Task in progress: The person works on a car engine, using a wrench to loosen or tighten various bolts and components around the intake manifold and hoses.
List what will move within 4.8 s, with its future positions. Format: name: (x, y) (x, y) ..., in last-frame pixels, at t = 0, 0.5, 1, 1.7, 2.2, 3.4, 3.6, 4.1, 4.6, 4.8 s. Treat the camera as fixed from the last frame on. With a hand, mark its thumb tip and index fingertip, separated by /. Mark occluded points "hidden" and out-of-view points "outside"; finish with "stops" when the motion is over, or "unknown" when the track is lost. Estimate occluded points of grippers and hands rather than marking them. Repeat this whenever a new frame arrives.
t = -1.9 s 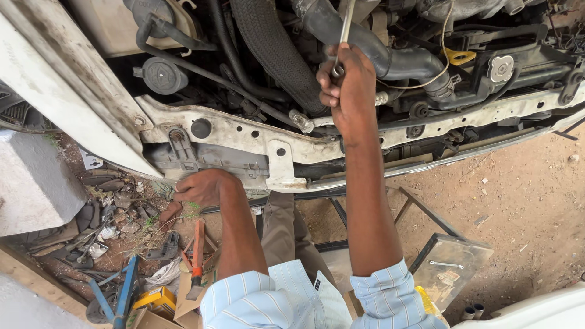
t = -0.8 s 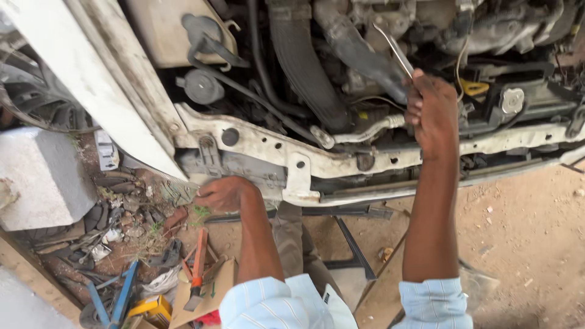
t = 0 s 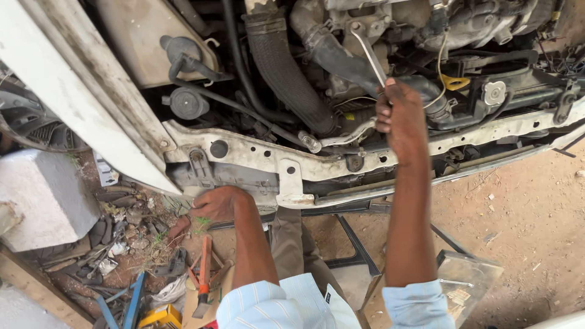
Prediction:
silver combination wrench: (374, 62) (374, 62) (376, 62) (503, 155) (514, 135) (515, 128) (511, 128) (511, 140) (424, 106) (357, 79)
left hand: (193, 207)/(191, 210) (192, 205)/(190, 209) (188, 207)/(187, 209) (178, 211)/(168, 216) (343, 29)/(337, 15) (339, 32)/(328, 12) (338, 41)/(315, 27) (266, 103)/(246, 99) (261, 114)/(248, 102) (264, 111)/(253, 106)
right hand: (390, 80)/(378, 93) (388, 79)/(379, 95) (393, 81)/(389, 105) (500, 145)/(482, 144) (503, 130)/(486, 131) (500, 123)/(484, 127) (496, 124)/(480, 125) (498, 126)/(480, 131) (471, 154)/(450, 151) (367, 111)/(349, 118)

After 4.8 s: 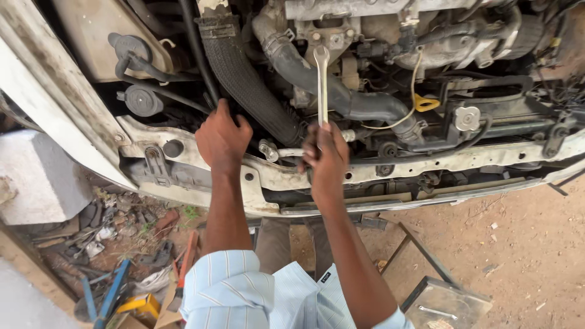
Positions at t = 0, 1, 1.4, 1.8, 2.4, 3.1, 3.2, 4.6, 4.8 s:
silver combination wrench: (323, 96) (302, 66) (301, 66) (339, 69) (311, 74) (303, 69) (307, 68) (297, 69) (305, 72)
left hand: (237, 117)/(227, 110) (243, 112)/(234, 112) (242, 113)/(234, 112) (244, 115)/(235, 112) (244, 113)/(234, 111) (243, 115)/(233, 111) (244, 114)/(232, 107) (250, 115)/(235, 113) (243, 112)/(232, 107)
right hand: (329, 128)/(313, 133) (290, 85)/(281, 87) (289, 82)/(280, 84) (348, 87)/(334, 99) (304, 96)/(291, 102) (295, 86)/(283, 85) (299, 85)/(286, 87) (284, 82)/(274, 82) (293, 87)/(281, 87)

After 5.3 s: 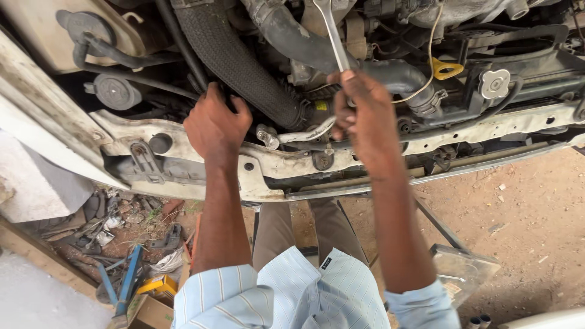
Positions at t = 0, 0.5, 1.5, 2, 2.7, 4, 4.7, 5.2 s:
silver combination wrench: (336, 46) (305, 39) (297, 46) (342, 47) (300, 51) (303, 51) (283, 37) (336, 49)
left hand: (234, 96)/(221, 96) (234, 98)/(222, 99) (236, 101)/(223, 98) (235, 96)/(223, 93) (234, 97)/(222, 97) (231, 100)/(219, 101) (232, 97)/(220, 101) (224, 103)/(215, 104)
right hand: (347, 74)/(328, 87) (300, 64)/(283, 72) (286, 48)/(273, 49) (343, 62)/(328, 71) (294, 71)/(280, 82) (297, 73)/(283, 83) (264, 46)/(252, 45) (340, 66)/(326, 77)

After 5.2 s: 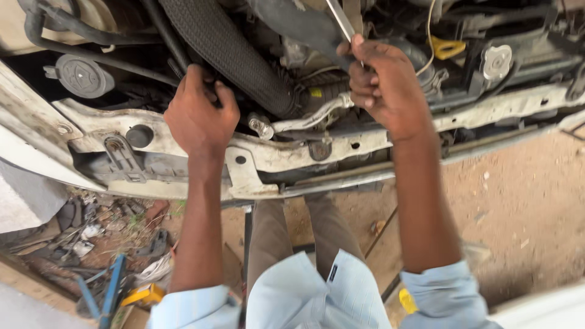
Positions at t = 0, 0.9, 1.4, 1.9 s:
silver combination wrench: (342, 20) (329, 18) outside hidden
left hand: (217, 85)/(208, 86) outside outside outside
right hand: (346, 38)/(330, 53) (330, 52)/(312, 69) (286, 45)/(268, 47) (279, 32)/(263, 32)

